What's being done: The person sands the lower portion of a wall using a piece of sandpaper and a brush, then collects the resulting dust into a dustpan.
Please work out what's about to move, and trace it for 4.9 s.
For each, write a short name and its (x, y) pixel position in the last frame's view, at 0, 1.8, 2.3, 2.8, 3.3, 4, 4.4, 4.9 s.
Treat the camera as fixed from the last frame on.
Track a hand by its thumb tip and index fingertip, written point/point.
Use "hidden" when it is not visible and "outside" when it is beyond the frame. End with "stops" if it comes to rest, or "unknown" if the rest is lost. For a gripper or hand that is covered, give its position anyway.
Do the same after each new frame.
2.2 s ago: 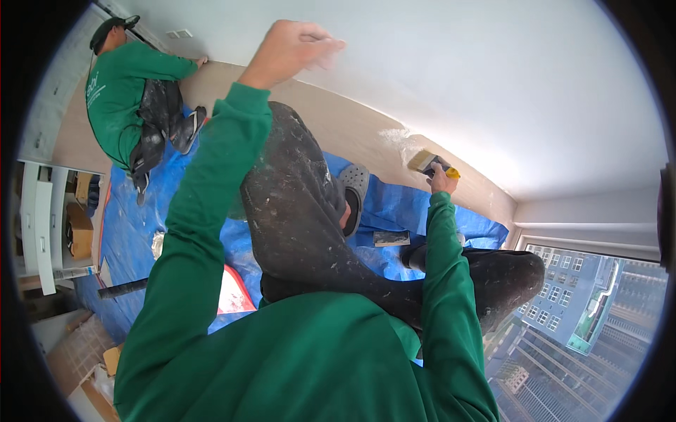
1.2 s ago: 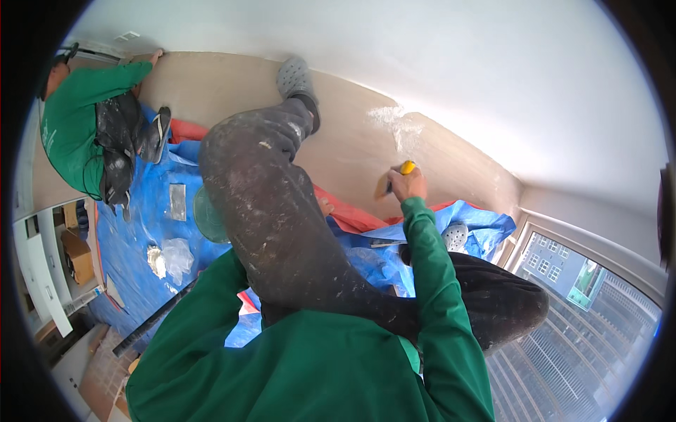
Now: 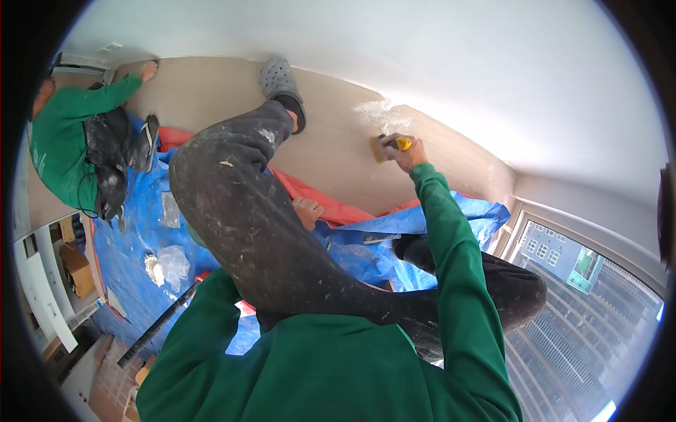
paintbrush with yellow and dark blue handle: (390, 145) (474, 177) (462, 173) (458, 179) (457, 185) (455, 181) (476, 180) (383, 136)
red dustpan with long black handle: (243, 308) (243, 308) (218, 306) (177, 290) (176, 158) (272, 108) (294, 109) (298, 109)
blue tarp with orange underside: (195, 258) (212, 282) stops
left hand: (313, 215)/(318, 212) (258, 279)/(261, 277) (171, 306)/(165, 303) (86, 315)/(92, 317) (55, 185)/(61, 191) (186, 84)/(181, 99) (201, 89)/(193, 95) (204, 104)/(200, 108)
right hand: (382, 154)/(378, 147) (465, 166)/(466, 164) (458, 166)/(459, 165) (455, 173)/(460, 170) (458, 181)/(461, 176) (456, 180)/(460, 174) (471, 180)/(476, 176) (380, 150)/(385, 139)

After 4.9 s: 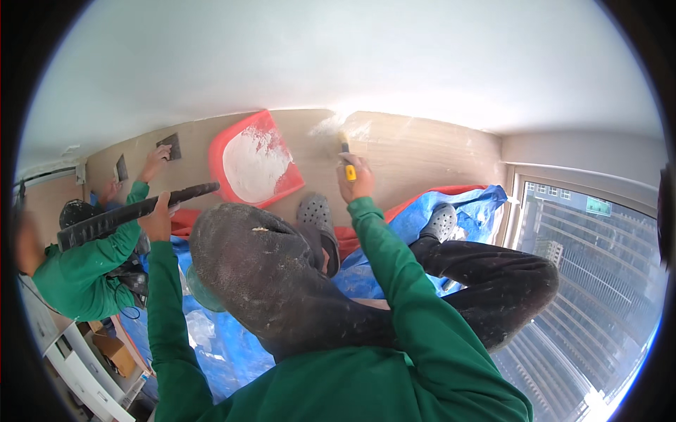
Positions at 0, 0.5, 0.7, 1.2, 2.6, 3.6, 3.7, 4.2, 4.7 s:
paintbrush with yellow and dark blue handle: (346, 154) (381, 133) (351, 138) (340, 120) (321, 153) (345, 143) (406, 142) (292, 160) (298, 165)
red dustpan with long black handle: (254, 160) (254, 160) (252, 162) (250, 162) (247, 166) (247, 170) (233, 171) stops
left hand: (165, 190)/(164, 193) (165, 186)/(163, 189) (166, 192)/(166, 195) (166, 185)/(164, 186) (166, 186)/(166, 189) (157, 189)/(158, 191) (148, 192)/(149, 195) (152, 193)/(151, 196) (150, 202)/(151, 209)
right hand: (348, 169)/(350, 157) (376, 146)/(375, 135) (356, 150)/(357, 140) (330, 135)/(328, 125) (312, 169)/(313, 156) (332, 158)/(330, 147) (390, 148)/(393, 140) (294, 171)/(292, 161) (306, 167)/(308, 160)

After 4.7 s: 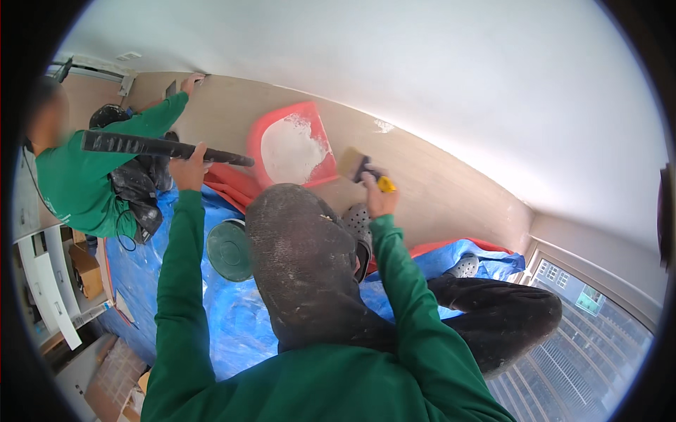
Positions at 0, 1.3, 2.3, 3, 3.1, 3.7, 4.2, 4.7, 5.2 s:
paintbrush with yellow and dark blue handle: (364, 171) (344, 131) (377, 159) (266, 96) (277, 96) (301, 96) (332, 108) (342, 113) (417, 163)
left hand: (204, 143)/(201, 150) (221, 137)/(218, 137) (318, 190)/(307, 172) (265, 88)/(261, 95) (278, 89)/(274, 96) (307, 97)/(298, 99) (333, 117)/(333, 108) (341, 124)/(347, 115) (405, 170)/(417, 165)
right hand: (372, 176)/(374, 169) (341, 135)/(346, 130) (384, 160)/(387, 155) (546, 265)/(546, 258) (557, 283)/(557, 278) (558, 276)/(561, 266) (554, 277)/(559, 266) (552, 271)/(557, 259) (547, 266)/(553, 255)

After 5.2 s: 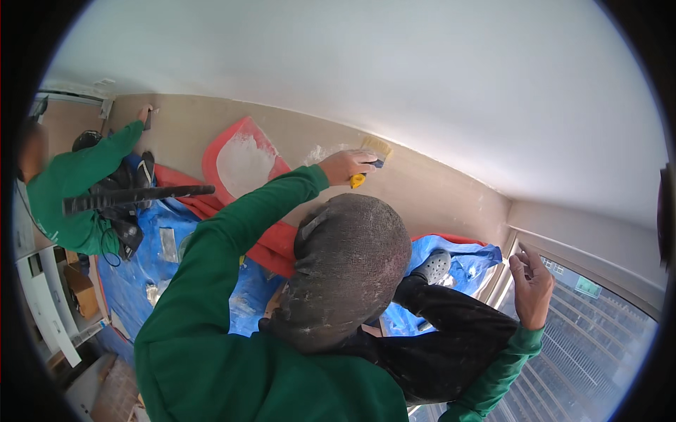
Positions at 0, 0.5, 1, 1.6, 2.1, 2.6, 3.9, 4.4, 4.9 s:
paintbrush with yellow and dark blue handle: (371, 161) (290, 117) (332, 157) (321, 141) (315, 155) (390, 209) (418, 189) (433, 190) (369, 160)
red dustpan with long black handle: (244, 162) (244, 162) (244, 162) (244, 162) (244, 162) (244, 162) (244, 162) (222, 169) (227, 159)
left hand: (359, 170)/(371, 163) (286, 123)/(289, 116) (328, 163)/(333, 155) (332, 144)/(330, 140) (323, 160)/(321, 155) (379, 185)/(377, 177) (179, 200)/(171, 204) (161, 164)/(158, 166) (162, 148)/(159, 146)
right hand: (515, 258)/(523, 244) (513, 263)/(521, 248) (513, 259)/(521, 244) (509, 267)/(517, 255) (490, 262)/(496, 249) (390, 203)/(401, 198) (412, 187)/(415, 194) (438, 184)/(440, 183) (358, 166)/(370, 158)

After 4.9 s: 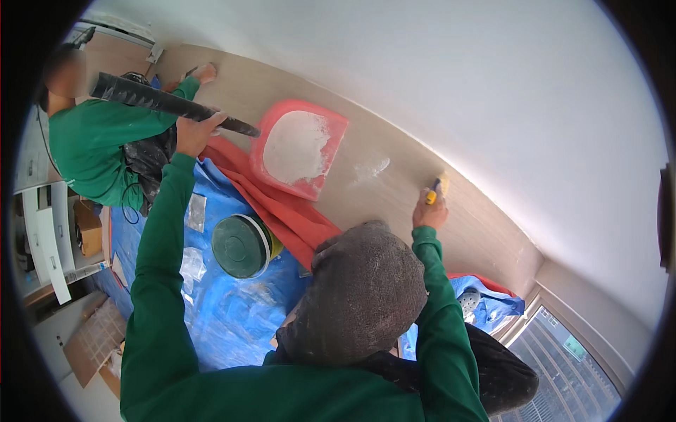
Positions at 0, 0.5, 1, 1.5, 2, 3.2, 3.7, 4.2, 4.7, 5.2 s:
paintbrush with yellow and dark blue handle: (437, 187) (432, 192) (362, 184) (326, 162) (323, 179) (326, 136) (349, 127) (407, 156) (449, 167) (435, 171)
red dustpan with long black handle: (298, 148) (308, 156) (306, 155) (292, 149) (291, 149) (287, 138) (287, 140) (278, 142) (149, 217) (175, 280)
left hand: (222, 114)/(218, 111) (226, 131)/(223, 130) (217, 136)/(215, 135) (210, 138)/(209, 138) (211, 139)/(211, 138) (214, 131)/(211, 133) (217, 129)/(217, 131) (206, 138)/(206, 141) (103, 255)/(106, 256) (141, 323)/(147, 326)
right hand: (425, 190)/(438, 185) (427, 194)/(436, 187) (367, 187)/(373, 179) (331, 162)/(338, 155) (334, 181)/(341, 172) (328, 140)/(331, 125) (341, 132)/(347, 119) (403, 162)/(403, 148) (432, 167)/(431, 157) (426, 171)/(427, 161)

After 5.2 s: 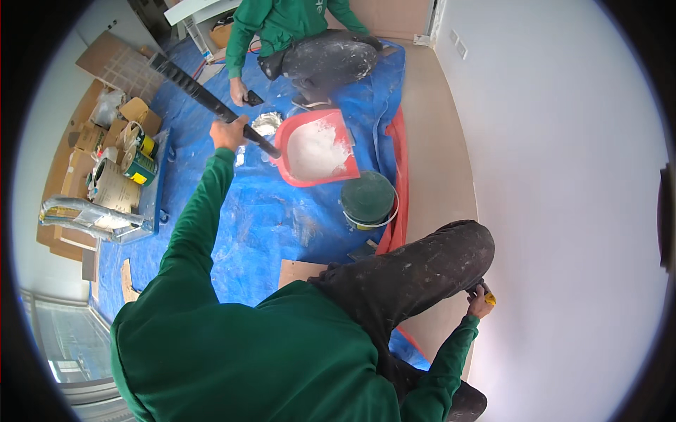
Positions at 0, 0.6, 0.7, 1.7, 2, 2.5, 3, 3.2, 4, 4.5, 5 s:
paintbrush with yellow and dark blue handle: (482, 290) (498, 289) (507, 285) (515, 251) (466, 385) (465, 258) (468, 236) (479, 307) (435, 406) (436, 402) (468, 262)
red dustpan with long black handle: (315, 148) (287, 178) (286, 184) (350, 247) stops
left hand: (245, 118)/(238, 126) (223, 166)/(221, 175) (228, 172)/(224, 179) (525, 228)/(527, 221) (570, 233)/(569, 230) (544, 254)/(544, 248) (547, 270)/(549, 262) (543, 262)/(545, 255) (539, 278)/(542, 274) (544, 295)/(546, 291) (553, 286)/(553, 278)
right hand: (480, 285)/(483, 283) (504, 288)/(506, 285) (515, 288)/(517, 285) (502, 282)/(507, 269) (462, 384)/(460, 376) (458, 271)/(449, 264) (471, 261)/(461, 256) (470, 318)/(460, 312) (431, 413)/(435, 406) (435, 406)/(432, 396) (466, 275)/(460, 273)

